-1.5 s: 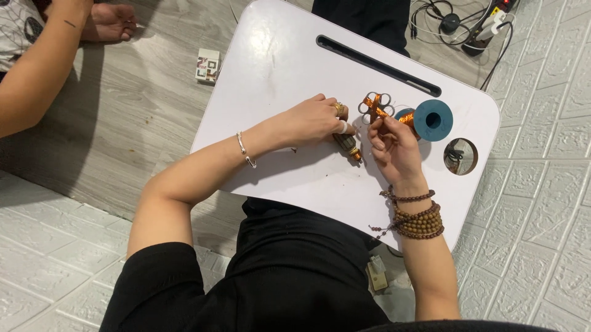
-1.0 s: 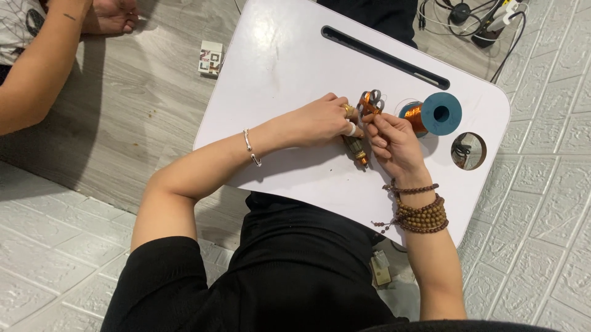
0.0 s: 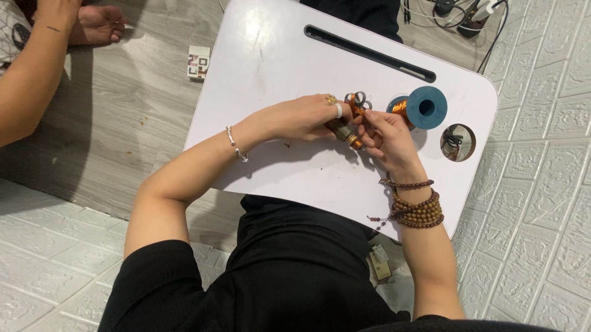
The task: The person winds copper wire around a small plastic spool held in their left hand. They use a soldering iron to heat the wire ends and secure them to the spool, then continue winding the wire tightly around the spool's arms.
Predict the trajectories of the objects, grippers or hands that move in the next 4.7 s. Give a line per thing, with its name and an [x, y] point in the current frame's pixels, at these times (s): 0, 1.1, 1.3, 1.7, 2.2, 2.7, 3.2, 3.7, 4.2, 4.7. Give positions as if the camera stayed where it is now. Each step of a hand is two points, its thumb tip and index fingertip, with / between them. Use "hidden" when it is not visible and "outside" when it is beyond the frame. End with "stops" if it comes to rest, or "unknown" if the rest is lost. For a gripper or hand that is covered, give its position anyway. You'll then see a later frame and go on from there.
small ringed plastic spool wound with copper wire: [357, 105] [345, 122] [346, 123] [351, 122] [354, 115] [357, 108] [348, 96] [344, 89] [342, 105] [337, 94]
soldering-iron-like metal rotor with copper windings: [344, 132] [352, 85] [347, 80] [346, 104] [337, 114] [343, 112] [337, 112] [338, 114] [347, 126] [336, 136]
left hand: [334, 136]/[343, 120] [339, 80]/[360, 75] [347, 88]/[357, 75] [350, 100]/[355, 102] [342, 120]/[339, 114] [333, 98]/[360, 97] [353, 96]/[355, 99] [349, 84]/[347, 97] [345, 118]/[352, 99] [341, 105]/[348, 89]
right hand: [369, 108]/[359, 121] [367, 114]/[364, 134] [368, 117]/[367, 136] [374, 113]/[371, 136] [376, 114]/[371, 132] [382, 110]/[372, 128] [372, 111]/[354, 104] [339, 127]/[350, 106] [333, 128]/[346, 129] [331, 147]/[325, 129]

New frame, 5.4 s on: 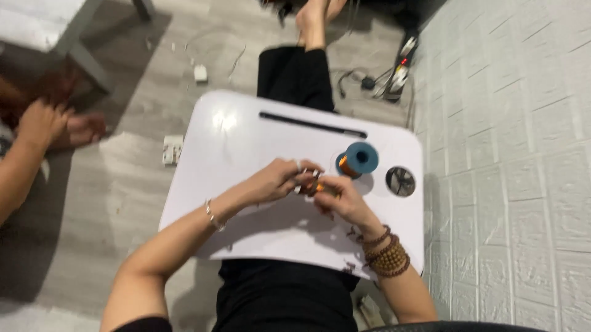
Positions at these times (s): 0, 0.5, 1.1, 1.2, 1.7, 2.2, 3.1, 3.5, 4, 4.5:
small ringed plastic spool wound with copper wire: [308, 182] [308, 177] [302, 174] [305, 173] [314, 177] [318, 178] [312, 163] [311, 170] [309, 173] [312, 184]
soldering-iron-like metal rotor with copper windings: [326, 190] [321, 180] [325, 171] [329, 164] [328, 161] [330, 190] [312, 192] [310, 199] [323, 185] [326, 170]
left hand: [312, 177]/[324, 171] [304, 175]/[324, 165] [312, 171]/[318, 166] [311, 172]/[319, 162] [315, 185]/[319, 161] [314, 184]/[317, 170] [307, 169]/[310, 155] [307, 172]/[310, 159] [304, 176]/[309, 161] [310, 182]/[313, 174]
right hand: [313, 197]/[313, 198] [319, 190]/[317, 192] [311, 177]/[331, 163] [321, 167]/[330, 162] [335, 165]/[326, 156] [324, 174]/[312, 172] [315, 207]/[312, 189] [304, 209]/[315, 193] [317, 189]/[332, 178] [319, 168]/[323, 162]

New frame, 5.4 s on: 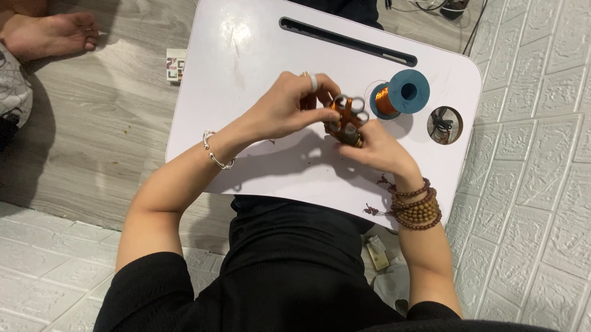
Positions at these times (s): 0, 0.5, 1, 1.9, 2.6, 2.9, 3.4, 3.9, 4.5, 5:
small ringed plastic spool wound with copper wire: [347, 113] [345, 111] [340, 99] [336, 125] [339, 119] [344, 116] [345, 107] [343, 110] [338, 107] [338, 115]
soldering-iron-like metal rotor with copper windings: [346, 135] [332, 129] [326, 141] [355, 105] [349, 135] [339, 132] [336, 137] [344, 132] [336, 131] [359, 115]
left hand: [338, 117]/[340, 100] [339, 114]/[343, 97] [333, 101]/[339, 85] [331, 116]/[336, 116] [330, 119]/[335, 109] [334, 116]/[340, 105] [337, 107]/[345, 92] [334, 108]/[345, 99] [334, 107]/[337, 102] [337, 109]/[344, 102]
right hand: [332, 147]/[345, 146] [333, 139]/[348, 143] [324, 153]/[328, 133] [347, 104]/[353, 100] [338, 151]/[332, 132] [327, 141]/[336, 131] [327, 153]/[348, 147] [332, 139]/[353, 135] [330, 138]/[340, 116] [350, 114]/[356, 114]

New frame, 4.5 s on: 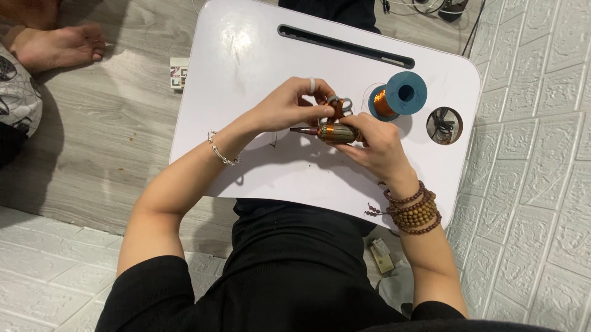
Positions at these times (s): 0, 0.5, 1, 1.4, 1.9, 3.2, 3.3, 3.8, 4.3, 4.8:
small ringed plastic spool wound with copper wire: [336, 109] [336, 116] [334, 111] [335, 108] [331, 124] [339, 119] [338, 119] [343, 106] [336, 106] [339, 120]
soldering-iron-like metal rotor with copper windings: [334, 133] [356, 116] [353, 106] [346, 116] [351, 108] [334, 136] [339, 137] [336, 141] [342, 144] [346, 148]
left hand: [332, 109]/[335, 104] [335, 110]/[342, 104] [333, 106]/[334, 103] [332, 106]/[334, 98] [326, 112]/[329, 114] [327, 120]/[330, 115] [326, 116]/[328, 110] [329, 110]/[329, 101] [326, 103]/[327, 97] [333, 116]/[337, 106]
right hand: [329, 139]/[338, 118] [348, 115]/[354, 115] [368, 96]/[364, 107] [361, 100]/[354, 113] [356, 108]/[356, 109] [340, 128]/[334, 139] [335, 147]/[336, 148] [334, 158]/[327, 141] [338, 161]/[330, 141] [338, 161]/[339, 145]

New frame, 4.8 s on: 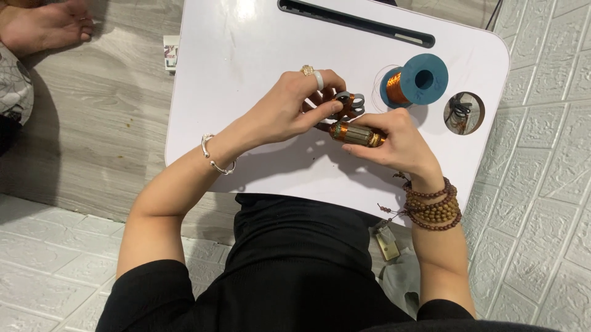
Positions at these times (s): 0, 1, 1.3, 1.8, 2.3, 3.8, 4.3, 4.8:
small ringed plastic spool wound with copper wire: [347, 105] [352, 107] [347, 88] [336, 99] [339, 93] [347, 111] [346, 93] [344, 91]
soldering-iron-like metal rotor with copper windings: [355, 134] [356, 127] [358, 114] [355, 105] [377, 90] [356, 126] [329, 132] [321, 142]
left hand: [341, 100]/[346, 89] [340, 135]/[352, 97] [345, 125]/[340, 89] [333, 113]/[339, 93] [336, 106]/[343, 82] [336, 116]/[346, 96] [336, 102]/[337, 85] [334, 97]/[336, 79]
right hand: [346, 149]/[347, 131] [357, 129]/[370, 146] [340, 130]/[355, 100] [359, 110]/[351, 105] [387, 89]/[363, 96] [351, 99]/[334, 95] [331, 148]/[317, 128] [317, 153]/[316, 134]

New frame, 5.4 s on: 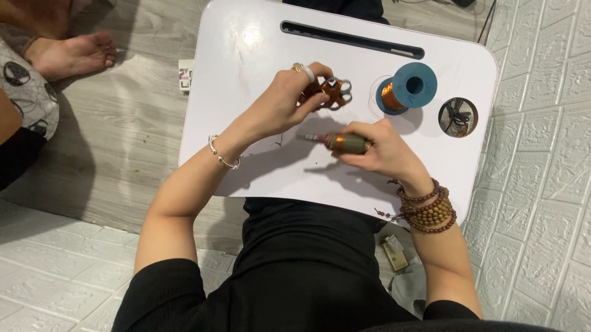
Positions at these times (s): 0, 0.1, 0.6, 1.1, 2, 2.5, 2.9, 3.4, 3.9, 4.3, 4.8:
small ringed plastic spool wound with copper wire: [332, 93] [339, 105] [336, 124] [345, 127] [349, 112] [344, 99] [341, 111] [337, 116] [332, 122] [337, 120] [346, 124]
soldering-iron-like metal rotor with copper windings: [344, 142] [355, 132] [361, 109] [364, 106] [342, 137] [338, 136] [342, 142] [341, 132] [355, 115] [363, 104] [358, 106]
left hand: [327, 96]/[333, 78] [331, 104]/[340, 90] [328, 115]/[341, 110] [334, 121]/[348, 114] [339, 114]/[346, 100] [333, 98]/[341, 81] [331, 109]/[341, 96] [328, 118]/[333, 109] [329, 113]/[338, 102] [330, 115]/[339, 105] [337, 123]/[350, 111]
right hand: [339, 160]/[334, 143] [337, 143]/[346, 132] [358, 106]/[366, 126] [387, 83]/[366, 106] [336, 148]/[339, 135] [329, 149]/[337, 130] [333, 153]/[342, 139] [336, 129]/[342, 111] [344, 127]/[353, 106] [362, 109]/[358, 117] [376, 91]/[360, 98]

